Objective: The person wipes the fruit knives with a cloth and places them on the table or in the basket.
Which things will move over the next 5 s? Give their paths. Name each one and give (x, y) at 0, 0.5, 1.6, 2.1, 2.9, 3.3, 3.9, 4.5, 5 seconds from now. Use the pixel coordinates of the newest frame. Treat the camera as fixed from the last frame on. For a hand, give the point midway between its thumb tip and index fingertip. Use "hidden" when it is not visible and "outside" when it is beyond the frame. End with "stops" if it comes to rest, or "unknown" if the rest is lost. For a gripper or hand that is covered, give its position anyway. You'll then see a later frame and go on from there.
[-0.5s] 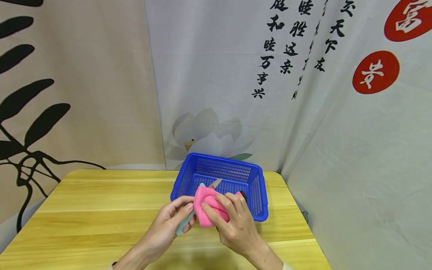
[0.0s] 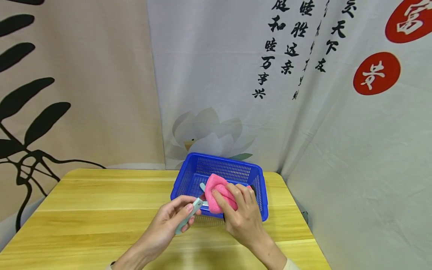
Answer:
fruit knife with pale blue handle: (198, 203) (198, 204) (195, 208) (200, 204) (200, 203) (193, 215) (199, 205) stops
pink cloth: (221, 194) (234, 181) (213, 203) (224, 192) (226, 194) (212, 207) (220, 197) (232, 184) (229, 191)
right hand: (216, 196) (231, 186) (209, 205) (220, 195) (222, 197) (207, 209) (216, 199) (230, 188) (224, 195)

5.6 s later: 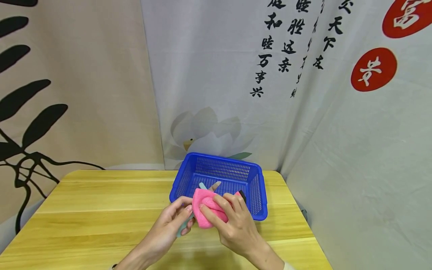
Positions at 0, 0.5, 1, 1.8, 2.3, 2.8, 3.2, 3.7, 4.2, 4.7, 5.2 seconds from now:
fruit knife with pale blue handle: (190, 217) (196, 205) (193, 207) (198, 209) (204, 204) (205, 204) (207, 204) (216, 184) (222, 171) (226, 192) (226, 192)
pink cloth: (209, 208) (218, 198) (227, 188) (213, 206) (218, 200) (227, 191) (237, 185) (253, 189) (262, 195) (261, 199) (257, 205)
left hand: (193, 206) (192, 207) (192, 208) (192, 205) (194, 207) (194, 207) (195, 207) (198, 190) (211, 176) (221, 172) (211, 170)
right hand: (206, 210) (215, 201) (224, 191) (209, 207) (215, 203) (224, 194) (236, 190) (251, 193) (258, 198) (258, 203) (251, 208)

